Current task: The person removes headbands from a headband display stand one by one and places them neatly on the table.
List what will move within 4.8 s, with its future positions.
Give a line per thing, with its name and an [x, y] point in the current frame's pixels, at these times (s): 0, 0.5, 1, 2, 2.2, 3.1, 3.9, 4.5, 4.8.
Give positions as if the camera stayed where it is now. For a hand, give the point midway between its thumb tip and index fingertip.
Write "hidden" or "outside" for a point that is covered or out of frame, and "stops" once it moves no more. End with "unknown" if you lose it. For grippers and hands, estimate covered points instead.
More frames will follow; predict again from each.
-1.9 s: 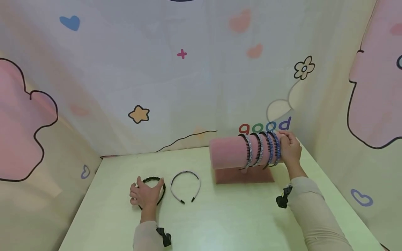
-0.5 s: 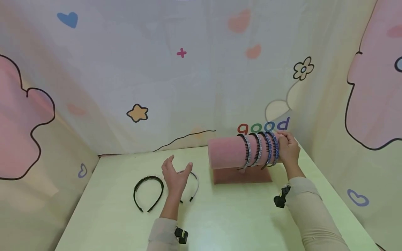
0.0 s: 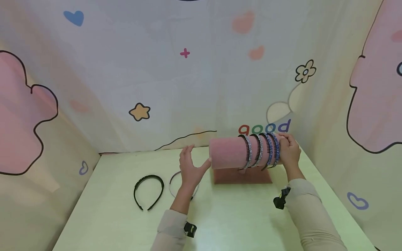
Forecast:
black toothed headband with silvery beads: [249, 151] [249, 151] [249, 151] [249, 151] [249, 148] [245, 149] [240, 150] [234, 150] [230, 150]
left hand: [205, 150] [223, 145] [235, 144] [248, 139] [248, 139] [247, 145] [242, 146] [236, 147] [233, 148]

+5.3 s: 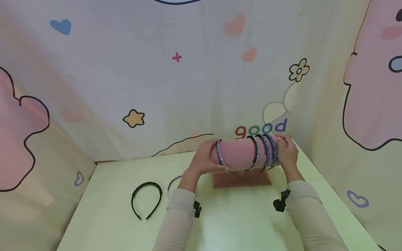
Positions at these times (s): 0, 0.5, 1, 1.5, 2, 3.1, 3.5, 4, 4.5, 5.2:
black toothed headband with silvery beads: [220, 154] [215, 155] [213, 154] [210, 154] [204, 157] [198, 164] [196, 168] [190, 174] [186, 173] [177, 174]
left hand: [225, 152] [220, 151] [219, 151] [215, 150] [210, 153] [202, 160] [200, 164] [196, 169] [190, 167] [181, 168]

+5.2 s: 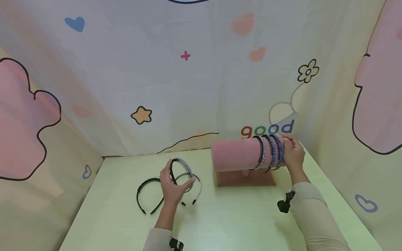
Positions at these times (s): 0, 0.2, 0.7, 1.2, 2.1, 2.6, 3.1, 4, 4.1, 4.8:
black toothed headband with silvery beads: [182, 171] [178, 170] [169, 173] [153, 176] [132, 185] [126, 189] [121, 190] [119, 194] [119, 195] [118, 199]
left hand: [186, 165] [183, 165] [174, 167] [160, 169] [139, 177] [133, 180] [129, 180] [127, 185] [127, 186] [126, 190]

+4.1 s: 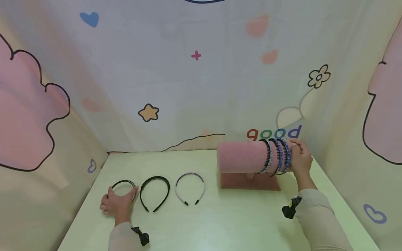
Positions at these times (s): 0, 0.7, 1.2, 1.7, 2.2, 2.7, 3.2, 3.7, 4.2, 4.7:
left hand: [131, 183] [130, 186] [127, 189] [128, 187] [129, 190] [127, 185] [137, 185] [146, 180] [158, 172] [174, 165]

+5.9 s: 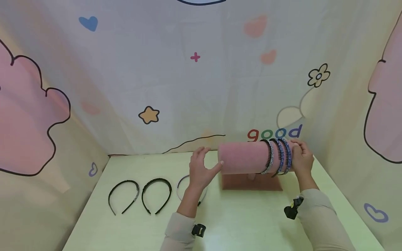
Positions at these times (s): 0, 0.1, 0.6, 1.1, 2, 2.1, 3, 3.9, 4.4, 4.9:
black toothed headband with pale blue beads: [271, 156] [271, 156] [271, 156] [271, 156] [271, 156] [271, 156] [269, 155] [260, 156] [253, 156] [251, 157]
left hand: [218, 153] [223, 153] [241, 151] [250, 149] [266, 147] [267, 147] [270, 150] [261, 154] [255, 154] [253, 155]

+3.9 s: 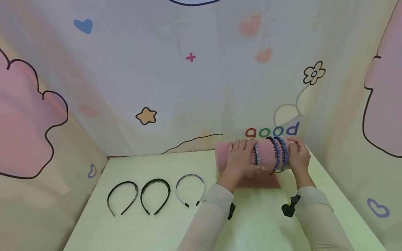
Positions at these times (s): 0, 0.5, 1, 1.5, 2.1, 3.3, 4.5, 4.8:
black toothed headband with pale blue beads: [257, 155] [250, 155] [248, 155] [242, 155] [235, 155] [224, 156] [221, 157] [221, 157]
left hand: [258, 152] [252, 152] [251, 153] [245, 153] [237, 153] [228, 155] [224, 156] [223, 155]

